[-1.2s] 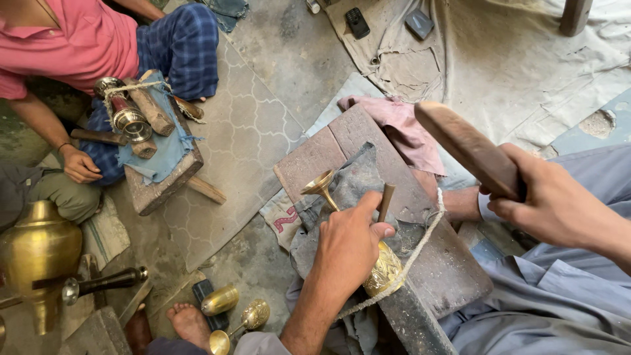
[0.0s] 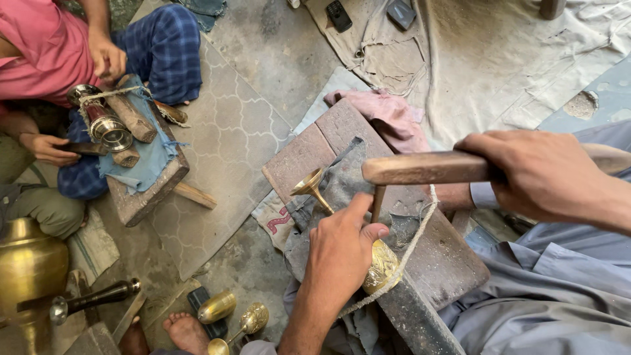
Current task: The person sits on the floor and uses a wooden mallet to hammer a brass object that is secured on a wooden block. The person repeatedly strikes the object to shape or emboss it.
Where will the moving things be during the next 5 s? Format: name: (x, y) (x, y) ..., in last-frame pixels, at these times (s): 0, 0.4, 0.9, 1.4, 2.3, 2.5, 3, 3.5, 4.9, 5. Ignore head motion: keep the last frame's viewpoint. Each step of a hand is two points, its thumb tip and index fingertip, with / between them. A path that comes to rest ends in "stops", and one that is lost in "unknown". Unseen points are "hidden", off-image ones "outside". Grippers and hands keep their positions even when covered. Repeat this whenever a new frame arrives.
flat wooden mallet stick: (488, 165) (484, 165) (488, 157) (476, 148) (458, 160) (456, 162) (481, 172) (484, 175) (508, 295) (508, 295)
small wooden-handled chisel: (376, 212) (376, 217) (380, 216) (373, 220) (368, 229) (359, 235) (365, 235) (367, 240) (331, 347) (329, 347)
left hand: (386, 226)/(371, 206) (390, 227)/(373, 208) (390, 233)/(375, 214) (380, 232)/(369, 218) (367, 241)/(362, 220) (375, 239)/(358, 224) (378, 238)/(362, 222) (373, 245)/(363, 227) (340, 345)/(334, 334) (340, 346)/(334, 336)
right hand: (490, 182)/(469, 148) (482, 175)/(468, 147) (482, 185)/(477, 155) (488, 178)/(464, 147) (477, 182)/(463, 148) (476, 191)/(451, 154) (486, 189)/(465, 148) (495, 186)/(464, 146) (406, 219)/(396, 211) (404, 214)/(394, 208)

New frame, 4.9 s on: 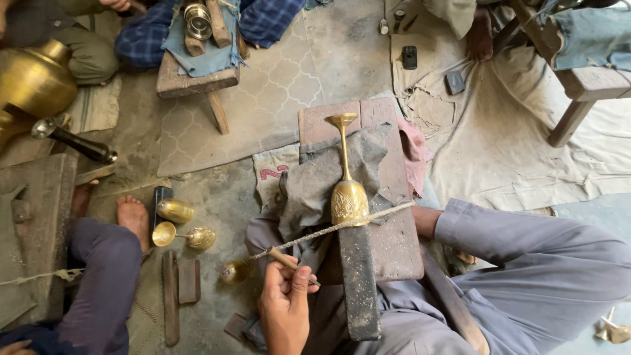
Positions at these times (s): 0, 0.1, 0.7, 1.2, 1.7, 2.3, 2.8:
flat wooden mallet stick: (451, 301) (451, 301) (451, 301) (451, 301) (451, 301) (456, 294) (504, 290)
small wooden-handled chisel: (293, 265) (291, 265) (298, 263) (300, 268) (299, 261) (304, 215) (374, 153)
left hand: (304, 264)/(299, 260) (303, 265)/(298, 262) (310, 266)/(304, 261) (310, 267)/(304, 266) (312, 264)/(305, 261) (324, 215)/(313, 211) (376, 168)/(373, 154)
right hand: (386, 227)/(379, 221) (385, 225)/(377, 220) (389, 228)/(382, 227) (390, 227)/(385, 225) (395, 230)/(392, 223) (445, 284)/(458, 256) (509, 305)/(519, 276)

